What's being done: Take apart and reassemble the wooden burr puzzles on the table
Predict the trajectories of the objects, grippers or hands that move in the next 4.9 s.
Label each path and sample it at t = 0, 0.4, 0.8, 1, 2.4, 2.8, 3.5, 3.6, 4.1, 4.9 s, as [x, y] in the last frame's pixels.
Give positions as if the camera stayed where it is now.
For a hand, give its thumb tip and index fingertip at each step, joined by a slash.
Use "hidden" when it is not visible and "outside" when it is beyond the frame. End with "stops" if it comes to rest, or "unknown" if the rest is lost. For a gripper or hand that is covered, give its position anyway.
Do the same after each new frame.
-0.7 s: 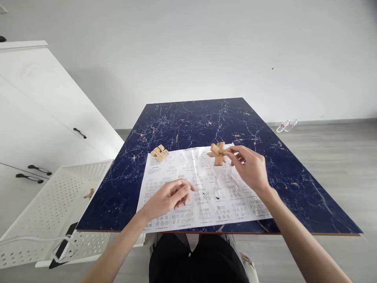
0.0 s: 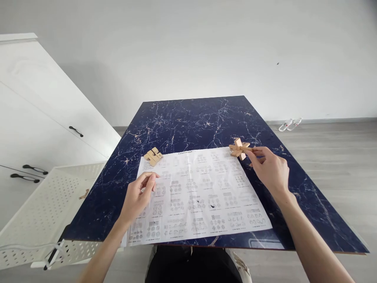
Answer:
pale notched wooden bar marked 1: [150, 159] [150, 159] [152, 157] [152, 157] [175, 191] [172, 196] [167, 198] [171, 198] [178, 192] [179, 200]
pale notched wooden bar marked 2: [153, 156] [153, 156] [155, 156] [155, 155] [180, 187] [179, 184] stops
pale notched wooden bar marked 3: [157, 153] [157, 153] [158, 153] [158, 153] [187, 188] [187, 188] [193, 193] [194, 192] [195, 197] [183, 198]
left hand: [156, 177]/[157, 180] [161, 164]/[149, 151] [163, 158]/[152, 146] [162, 158]/[153, 147] [177, 200]/[172, 179] [177, 202]/[172, 187] [163, 197]/[168, 204] [164, 195]/[174, 202] [175, 194]/[183, 191] [182, 205]/[188, 195]
right hand: [248, 151]/[252, 153] [240, 193]/[241, 188] [231, 203]/[229, 202] [231, 202]/[229, 203] [197, 198]/[195, 193] [189, 201]/[186, 190] [189, 202]/[193, 199] [190, 201]/[193, 193] [192, 198]/[193, 198] [182, 198]/[188, 188]

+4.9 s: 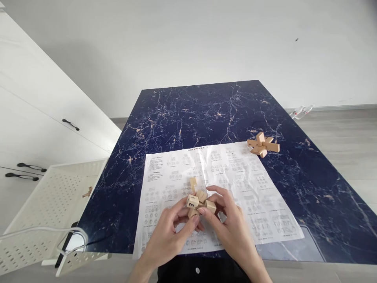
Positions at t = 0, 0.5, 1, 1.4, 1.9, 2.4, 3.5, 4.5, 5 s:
pale notched wooden bar marked 1: [196, 206] [195, 207] [196, 214] [195, 214] [195, 216] [193, 229] [171, 210] [171, 213] [178, 217]
pale notched wooden bar marked 2: [194, 187] [194, 187] [194, 187] [194, 187] [194, 187] [194, 187] [196, 198] [192, 206] [185, 218]
pale notched wooden bar marked 3: [201, 204] [200, 206] [199, 208] [196, 207] [195, 207] [192, 219] [169, 201] [170, 204] [175, 209]
left hand: [202, 215]/[206, 200] [201, 217]/[206, 211] [201, 227]/[207, 224] [199, 225]/[204, 222] [200, 226]/[204, 221] [202, 260]/[198, 206] [178, 221]/[170, 194] [179, 226]/[170, 195] [185, 234]/[180, 202]
right hand: [201, 206]/[205, 191] [199, 209]/[199, 195] [207, 203]/[199, 202] [204, 207]/[197, 211] [201, 201]/[198, 216] [196, 208]/[195, 229] [199, 203]/[201, 201] [188, 214]/[184, 210] [186, 233]/[180, 199]

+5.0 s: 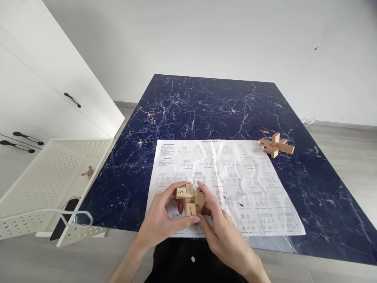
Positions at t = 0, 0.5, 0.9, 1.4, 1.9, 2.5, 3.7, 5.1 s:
pale notched wooden bar marked 1: [190, 200] [188, 201] [188, 205] [194, 211] [211, 201] [212, 183] [229, 183] [282, 161]
pale notched wooden bar marked 2: [200, 200] [194, 204] [193, 206] [201, 207] [214, 199] [217, 183] [230, 180] [281, 157]
pale notched wooden bar marked 3: [187, 193] [184, 194] [185, 197] [191, 200] [213, 193] [213, 177] [229, 181] [283, 161]
left hand: [198, 216]/[192, 187] [197, 217]/[192, 192] [195, 224]/[193, 195] [203, 232]/[194, 192] [217, 218]/[216, 184] [219, 199]/[220, 167] [217, 202]/[220, 164] [168, 138]/[162, 133]
right hand: [198, 216]/[193, 184] [195, 218]/[188, 185] [193, 218]/[180, 192] [195, 214]/[197, 176] [217, 198]/[205, 177] [221, 182]/[216, 173] [243, 180]/[233, 194] [244, 189]/[239, 192]

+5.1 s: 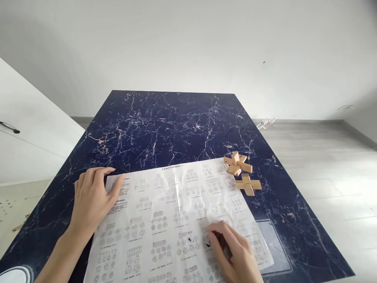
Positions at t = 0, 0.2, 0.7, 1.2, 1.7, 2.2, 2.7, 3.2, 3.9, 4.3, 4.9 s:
flat brown slotted puzzle piece marked 3: [236, 165] [236, 165] [236, 165] [236, 165] [234, 164] [175, 196] [169, 198] [170, 199] [172, 202] [169, 199] [167, 203]
flat brown slotted puzzle piece marked 2: [239, 164] [239, 164] [239, 164] [239, 164] [237, 163] [174, 194] [168, 195] [170, 196] [171, 198] [169, 202] [166, 205]
flat brown slotted puzzle piece marked 1: [236, 159] [236, 159] [236, 159] [236, 159] [232, 158] [174, 188] [168, 191] [169, 192] [171, 195] [168, 198] [166, 202]
left hand: [123, 177]/[117, 171] [123, 177]/[114, 177] [125, 182]/[115, 167] [119, 237]/[120, 212] [143, 228]/[148, 205] [172, 231]/[172, 171] [170, 232]/[171, 178] [174, 227]/[170, 179] [174, 231]/[173, 182] [173, 226]/[171, 179] [169, 233]/[167, 181]
right hand: [213, 234]/[208, 237] [213, 233]/[209, 237] [213, 232]/[209, 236] [262, 185]/[261, 182] [245, 162]/[246, 168] [184, 196]/[186, 197] [179, 197]/[179, 199] [181, 198]/[181, 200] [183, 199]/[179, 197] [183, 202]/[178, 203] [182, 206]/[175, 209]

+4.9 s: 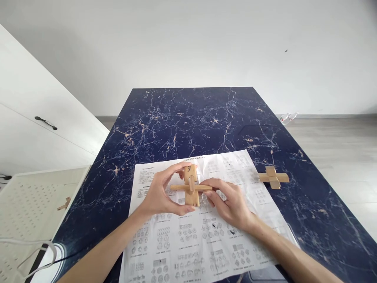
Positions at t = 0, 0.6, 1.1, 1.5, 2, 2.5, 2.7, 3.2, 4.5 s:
flat brown slotted puzzle piece marked 3: [191, 186] [192, 187] [197, 192] [193, 188] [189, 182] [192, 187] [191, 183] [190, 188] [185, 183]
flat brown slotted puzzle piece marked 2: [191, 188] [191, 190] [196, 197] [193, 190] [189, 184] [193, 188] [191, 191] [191, 191] [217, 179]
flat brown slotted puzzle piece marked 1: [191, 185] [190, 186] [201, 200] [204, 191] [205, 184] [208, 176] stops
left hand: [196, 212]/[193, 165] [196, 211]/[193, 168] [202, 211]/[200, 174] [200, 206]/[195, 170] [196, 200]/[185, 161] [197, 204]/[192, 167] [193, 202]/[192, 167] [183, 175]/[193, 175] [183, 175]/[187, 164]
right hand: [207, 189]/[201, 191] [206, 191]/[199, 191] [209, 205]/[192, 172] [212, 189]/[201, 166] [201, 185]/[203, 162] [206, 189]/[201, 186] [205, 191]/[200, 191] [204, 189]/[200, 191] [219, 161]/[220, 169]

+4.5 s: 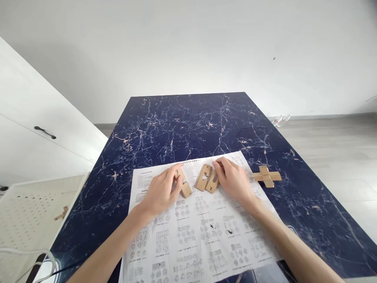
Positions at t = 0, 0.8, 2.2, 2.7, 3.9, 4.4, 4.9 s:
flat brown slotted puzzle piece marked 3: [183, 184] [185, 187] [143, 181] [134, 189] [129, 190] stops
flat brown slotted puzzle piece marked 2: [213, 180] [203, 185] [150, 175] [145, 175] stops
flat brown slotted puzzle piece marked 1: [203, 178] [196, 186] [147, 180] [138, 182] stops
pale notched wooden bar marked 1: [266, 177] [266, 177] [266, 177] [266, 177] [193, 183] [190, 188] [187, 187]
pale notched wooden bar marked 2: [265, 173] [265, 173] [265, 173] [265, 173] [193, 175] [191, 182] [189, 178]
pale notched wooden bar marked 3: [267, 176] [267, 176] [267, 176] [267, 176] [194, 181] [191, 190] [188, 188]
left hand: [181, 177]/[184, 166] [202, 199]/[197, 169] [157, 182]/[149, 167] [146, 206]/[138, 183] [192, 207]/[193, 171] [194, 193]/[197, 185] [190, 184]/[195, 183]
right hand: [214, 162]/[216, 170] [198, 177]/[195, 171] [210, 173]/[207, 172] [257, 209]/[247, 206] [199, 188]/[211, 196] [197, 196]/[207, 203] [197, 191]/[199, 196]

